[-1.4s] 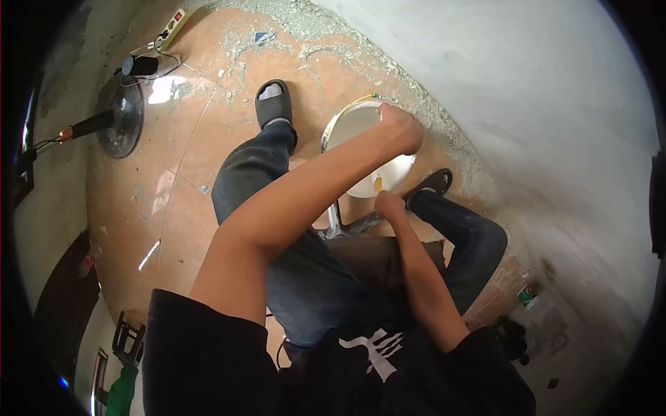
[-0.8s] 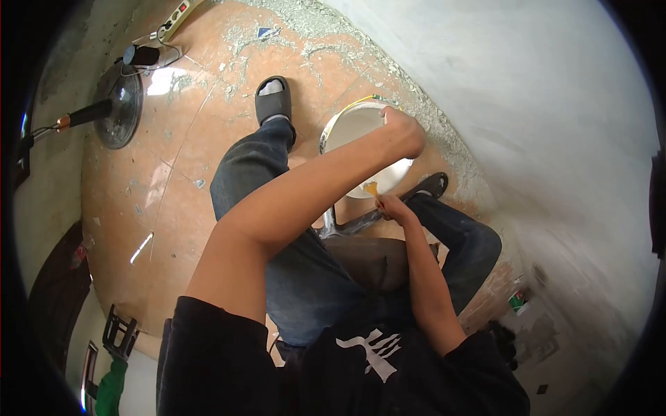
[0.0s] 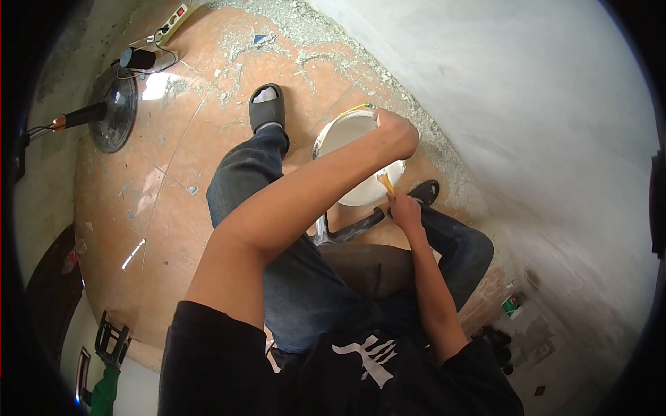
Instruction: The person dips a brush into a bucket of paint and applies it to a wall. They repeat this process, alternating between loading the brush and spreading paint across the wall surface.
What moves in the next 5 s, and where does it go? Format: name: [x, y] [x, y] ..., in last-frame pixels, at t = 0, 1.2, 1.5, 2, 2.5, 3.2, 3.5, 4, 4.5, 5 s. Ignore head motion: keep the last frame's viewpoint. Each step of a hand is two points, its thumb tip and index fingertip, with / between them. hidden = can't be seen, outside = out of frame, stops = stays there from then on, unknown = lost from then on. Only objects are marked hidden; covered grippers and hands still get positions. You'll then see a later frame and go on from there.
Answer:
paintbrush with yellow and orange handle: [386, 182] [403, 199] [452, 176] hidden hidden hidden hidden hidden hidden hidden
left hand: [397, 143]/[397, 141] [390, 144]/[384, 134] [370, 128]/[371, 122] [381, 136]/[382, 132] [391, 142]/[385, 130] [384, 138]/[385, 133] [392, 142]/[387, 131] [390, 142]/[385, 133] stops
right hand: [390, 194]/[398, 199] [410, 202]/[415, 203] [487, 182]/[485, 180] unknown

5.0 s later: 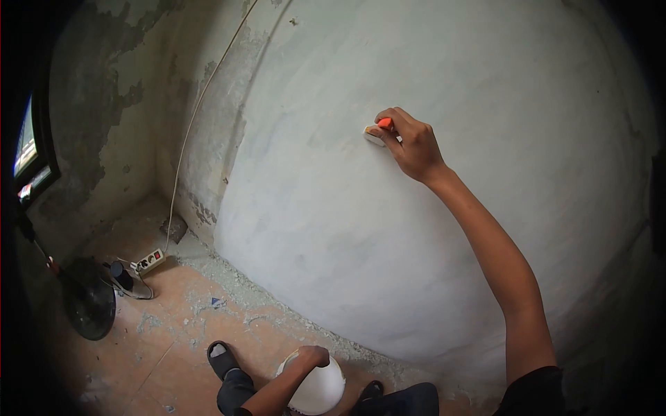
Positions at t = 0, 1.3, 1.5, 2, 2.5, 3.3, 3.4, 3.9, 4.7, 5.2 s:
paintbrush with yellow and orange handle: [376, 130] [366, 73] [332, 134] [306, 144] [341, 100] [335, 83] [350, 86] [400, 83] [409, 90] [490, 124]
right hand: [373, 129]/[385, 128] [362, 79]/[368, 75] [329, 148]/[322, 147] [307, 134]/[312, 133] [333, 111]/[333, 109] [327, 83]/[338, 81] [346, 83]/[354, 82] [398, 76]/[407, 75] [417, 77]/[423, 77] [478, 138]/[483, 134]

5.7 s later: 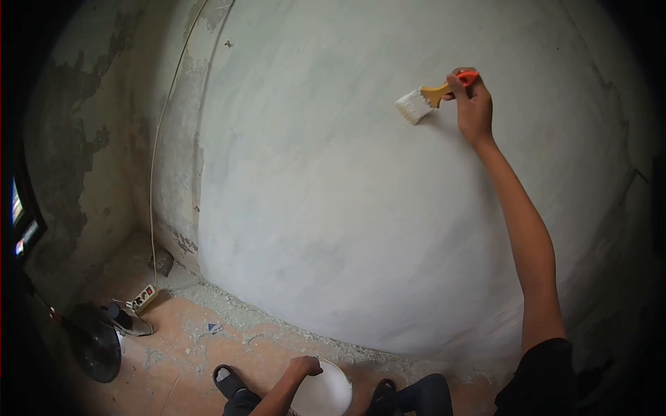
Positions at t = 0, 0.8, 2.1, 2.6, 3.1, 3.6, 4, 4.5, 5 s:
paintbrush with yellow and orange handle: [435, 95] [409, 99] [520, 41] [447, 152] [490, 32] [437, 153] [473, 64] [528, 121] [559, 167]
right hand: [453, 74]/[451, 77] [413, 91]/[418, 93] [517, 47]/[524, 46] [452, 161]/[457, 156] [490, 36]/[498, 35] [438, 169]/[444, 164] [476, 62]/[481, 60] unknown

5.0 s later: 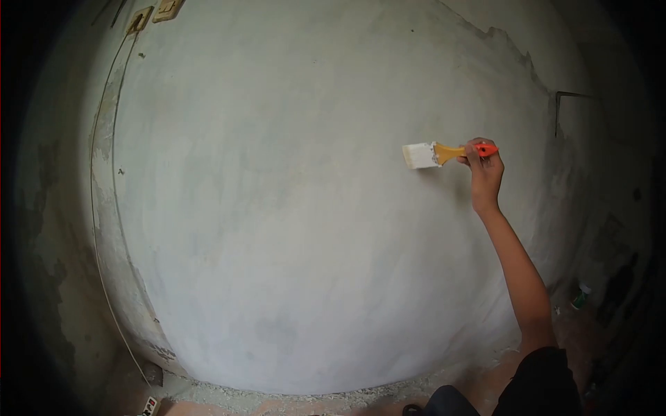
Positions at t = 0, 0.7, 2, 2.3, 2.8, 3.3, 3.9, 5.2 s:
paintbrush with yellow and orange handle: [446, 154] [429, 219] outside outside outside outside outside outside
right hand: [470, 144]/[468, 145] [435, 230]/[440, 226] outside outside outside outside outside outside

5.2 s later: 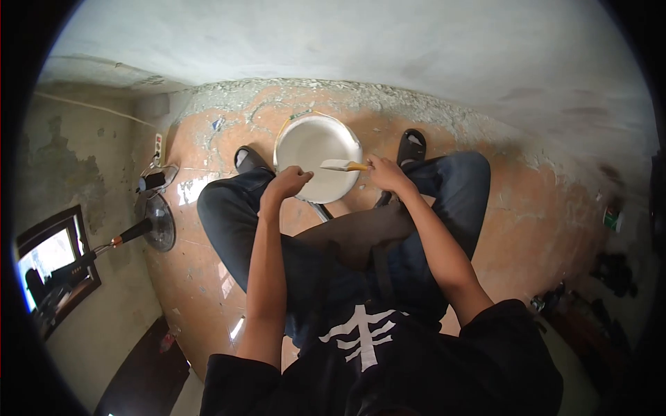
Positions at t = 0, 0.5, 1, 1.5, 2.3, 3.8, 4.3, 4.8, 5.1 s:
left hand: [310, 173]/[301, 179] [307, 165]/[297, 175] [304, 166]/[292, 176] [306, 167]/[294, 174] [306, 166]/[294, 173] [305, 165]/[296, 169] stops
right hand: [369, 166]/[370, 164] [363, 168]/[374, 163] [361, 161]/[371, 161] [360, 158]/[372, 163] stops

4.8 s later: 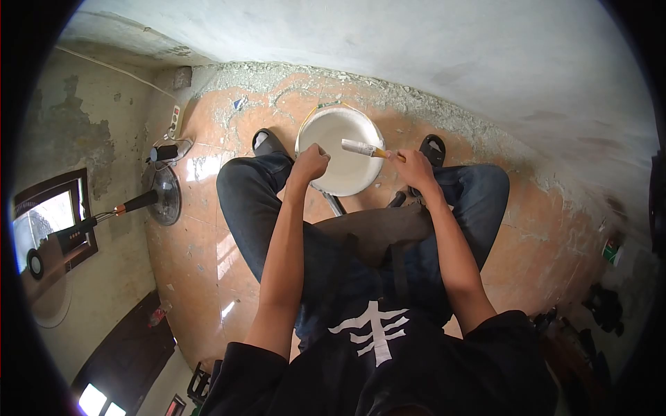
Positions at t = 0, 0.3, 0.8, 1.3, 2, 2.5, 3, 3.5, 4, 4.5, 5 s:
left hand: [327, 156]/[321, 155] [328, 155]/[321, 155] [329, 155]/[322, 155] [329, 155]/[322, 155] [330, 156]/[322, 156] [330, 156]/[323, 157] [332, 156]/[325, 157] [321, 147]/[316, 140] [320, 144]/[315, 141] [323, 146]/[318, 144] [327, 145]/[318, 144]

